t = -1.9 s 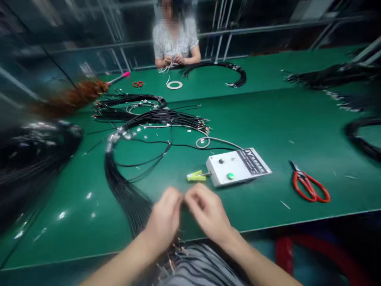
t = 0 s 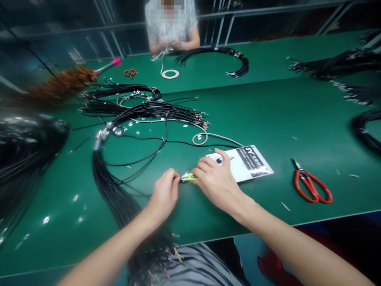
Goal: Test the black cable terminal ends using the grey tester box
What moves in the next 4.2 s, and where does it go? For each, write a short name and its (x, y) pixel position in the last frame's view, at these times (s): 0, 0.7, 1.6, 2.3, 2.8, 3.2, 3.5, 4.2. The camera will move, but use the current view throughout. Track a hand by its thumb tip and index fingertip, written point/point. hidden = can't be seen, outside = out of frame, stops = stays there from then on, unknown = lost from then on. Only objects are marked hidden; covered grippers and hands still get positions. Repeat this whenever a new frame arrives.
black cable with terminal end: (145, 195) (141, 196) (125, 136) (141, 184) (145, 178) (132, 138) (134, 144) (141, 156)
black cable with terminal end: hidden hidden hidden (137, 201) (153, 215) (150, 200) (150, 202) (143, 196)
left hand: (178, 177)/(180, 183) (178, 178)/(180, 183) (137, 142)/(138, 148) (166, 214)/(166, 223) (148, 173)/(150, 158) (130, 146)/(132, 143) unknown
right hand: (194, 174)/(196, 177) (234, 194)/(230, 185) (213, 209)/(208, 200) (205, 218)/(199, 215) (177, 236)/(178, 220) (180, 223)/(172, 222) (181, 221)/(174, 220) (200, 211)/(200, 205)

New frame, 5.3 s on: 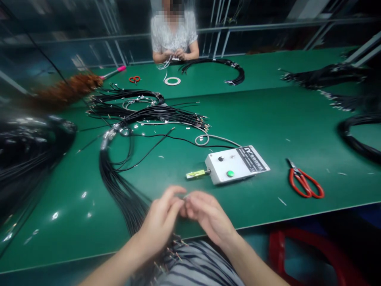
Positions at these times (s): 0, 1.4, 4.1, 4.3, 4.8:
right hand: (189, 196)/(187, 204) (195, 195)/(195, 200) (315, 153)/(301, 150) (257, 177)/(249, 170) (201, 174)/(195, 168)

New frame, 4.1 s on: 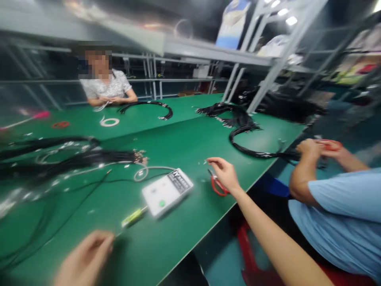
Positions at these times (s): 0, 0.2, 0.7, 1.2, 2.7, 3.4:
black cable with terminal end: hidden (53, 280) outside (60, 275) outside (62, 205)
right hand: (211, 162)/(206, 161) (173, 197)/(166, 193) (136, 211)/(131, 207) (137, 207)/(133, 209) (165, 214)/(159, 209) (157, 241)/(145, 237)

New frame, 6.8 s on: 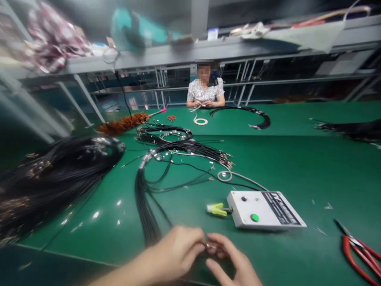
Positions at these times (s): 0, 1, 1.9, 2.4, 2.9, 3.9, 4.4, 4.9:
left hand: (202, 245)/(205, 252) (204, 234)/(205, 245) (203, 234)/(203, 244) (204, 233)/(210, 228) (202, 226)/(200, 231) (204, 239)/(202, 245) (204, 237)/(201, 241) (199, 242)/(195, 241)
right hand: (210, 257)/(208, 236) (218, 228)/(214, 236) (210, 238)/(210, 235) (206, 232)/(207, 242) (205, 239)/(206, 244) (202, 244)/(202, 253) (201, 245)/(203, 252) (197, 243)/(199, 249)

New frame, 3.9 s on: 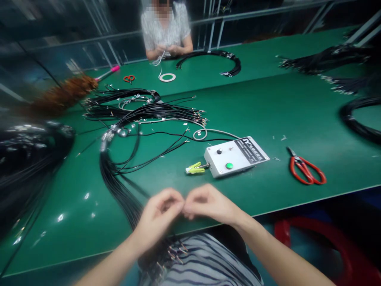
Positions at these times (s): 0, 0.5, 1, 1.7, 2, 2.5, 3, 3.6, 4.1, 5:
black cable with terminal end: (142, 191) (139, 192) (135, 190) (133, 189) (137, 190) (141, 189) (142, 191) (142, 193) (145, 190) (147, 190)
left hand: (184, 202)/(184, 207) (184, 201)/(182, 204) (179, 207)/(176, 207) (175, 193)/(170, 196) (189, 199)/(191, 189) (182, 184)/(181, 188) (182, 184)/(183, 190) (181, 182)/(184, 189) (181, 171)/(183, 176) (183, 170)/(185, 175)
right hand: (182, 209)/(184, 215) (181, 210)/(185, 214) (177, 210)/(181, 213) (174, 193)/(174, 193) (180, 192)/(179, 192) (186, 188)/(186, 192) (198, 185)/(195, 186) (194, 181)/(195, 180) (197, 166)/(199, 170) (221, 168)/(216, 163)

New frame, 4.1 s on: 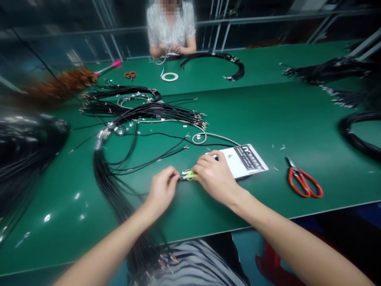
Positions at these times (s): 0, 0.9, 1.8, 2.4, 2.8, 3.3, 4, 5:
black cable with terminal end: (138, 195) (141, 194) (139, 147) (149, 167) stops
left hand: (178, 176)/(179, 181) (179, 175)/(182, 180) (156, 133)/(157, 132) (178, 214)/(180, 217) (184, 210)/(188, 217) (184, 207)/(184, 217) (182, 208)/(182, 221) (182, 210)/(183, 221)
right hand: (194, 171)/(196, 175) (219, 176)/(215, 171) (216, 205)/(213, 202) (198, 217)/(194, 213) (196, 203)/(190, 207) (198, 197)/(191, 198) (194, 202)/(189, 202) (190, 203)/(188, 199)

